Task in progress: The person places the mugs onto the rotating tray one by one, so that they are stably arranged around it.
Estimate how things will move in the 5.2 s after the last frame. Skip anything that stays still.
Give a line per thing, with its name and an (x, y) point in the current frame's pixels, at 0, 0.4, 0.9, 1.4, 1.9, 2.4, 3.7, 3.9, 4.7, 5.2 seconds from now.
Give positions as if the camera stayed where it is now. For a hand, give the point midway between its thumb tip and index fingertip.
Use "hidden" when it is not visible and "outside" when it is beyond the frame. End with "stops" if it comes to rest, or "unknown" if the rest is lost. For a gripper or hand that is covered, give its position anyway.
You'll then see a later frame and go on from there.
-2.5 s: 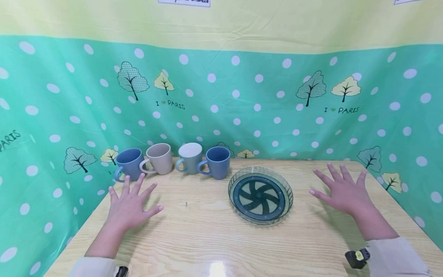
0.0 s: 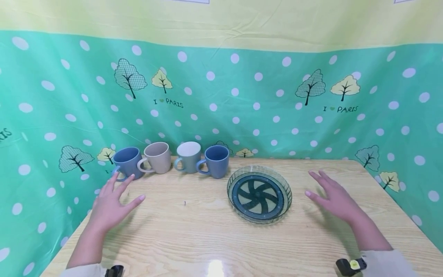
blue mug: (129, 162) (129, 162) (129, 162) (129, 162) (129, 162) (129, 162) (127, 164) (126, 166) (121, 167) (120, 170)
left hand: (132, 186) (125, 182) (119, 179) (117, 176) (113, 171) (112, 171) (113, 177) (111, 179) (105, 183) (102, 185)
right hand: (308, 182) (303, 183) (299, 182) (296, 181) (292, 183) (287, 186) (287, 190) (287, 190) unknown

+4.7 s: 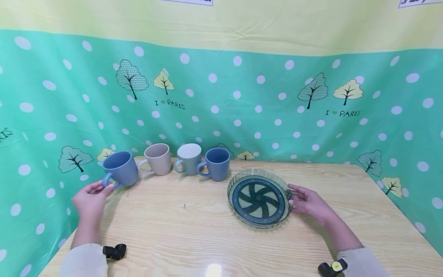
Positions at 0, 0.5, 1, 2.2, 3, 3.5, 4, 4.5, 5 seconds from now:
blue mug: (121, 168) (119, 171) (123, 172) (142, 174) (151, 174) (156, 174) (161, 173) (169, 172) (177, 172)
left hand: (104, 184) (102, 187) (102, 188) (116, 186) (126, 185) (131, 184) (136, 183) (143, 181) (150, 180)

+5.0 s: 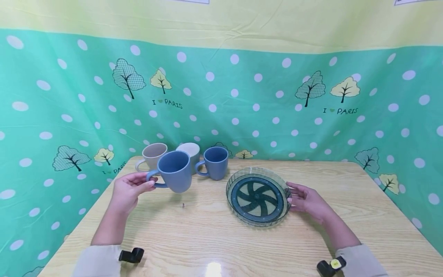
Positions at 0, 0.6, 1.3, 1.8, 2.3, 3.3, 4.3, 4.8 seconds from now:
blue mug: (175, 171) (187, 171) (204, 170) (214, 170) (222, 168) (241, 163) (254, 168) (254, 169)
left hand: (148, 179) (160, 178) (177, 178) (188, 178) (198, 176) (220, 170) (234, 172) (234, 173)

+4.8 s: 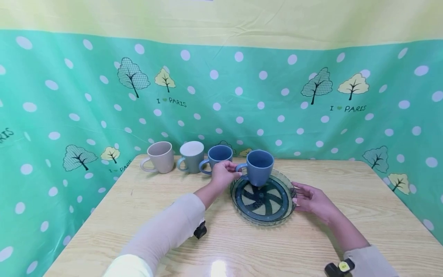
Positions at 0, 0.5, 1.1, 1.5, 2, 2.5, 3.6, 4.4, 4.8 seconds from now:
left hand: (238, 172) (237, 174) (231, 176) (226, 177) (211, 173) (189, 168) (150, 165) (143, 163) (141, 163)

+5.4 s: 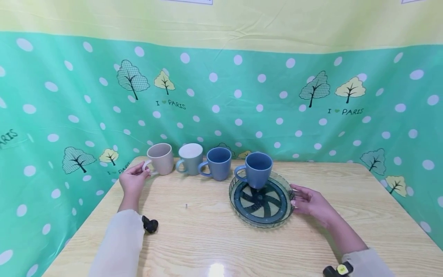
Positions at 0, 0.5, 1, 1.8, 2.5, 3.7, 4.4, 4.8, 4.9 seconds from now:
beige mug: (161, 158) (158, 159) (155, 159) (155, 161) (158, 164) (179, 167) (196, 169) (207, 171) (211, 172)
left hand: (142, 166) (142, 167) (140, 168) (137, 171) (136, 174) (153, 175) (171, 176) (183, 177) (185, 177)

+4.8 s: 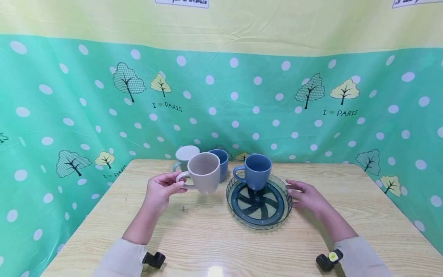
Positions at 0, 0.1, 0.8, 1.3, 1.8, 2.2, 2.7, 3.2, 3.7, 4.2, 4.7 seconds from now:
beige mug: (204, 172) (208, 173) (222, 176) (228, 176) (236, 178) (241, 181) (245, 182) (245, 180) stops
left hand: (180, 179) (182, 179) (197, 180) (205, 181) (213, 183) (219, 183) (223, 185) (224, 186) (224, 182) (224, 181) (221, 179)
right hand: (286, 187) (285, 186) (285, 190) (286, 193) (288, 195) (288, 197) (288, 199) (289, 202) (288, 205) (291, 198) (288, 192)

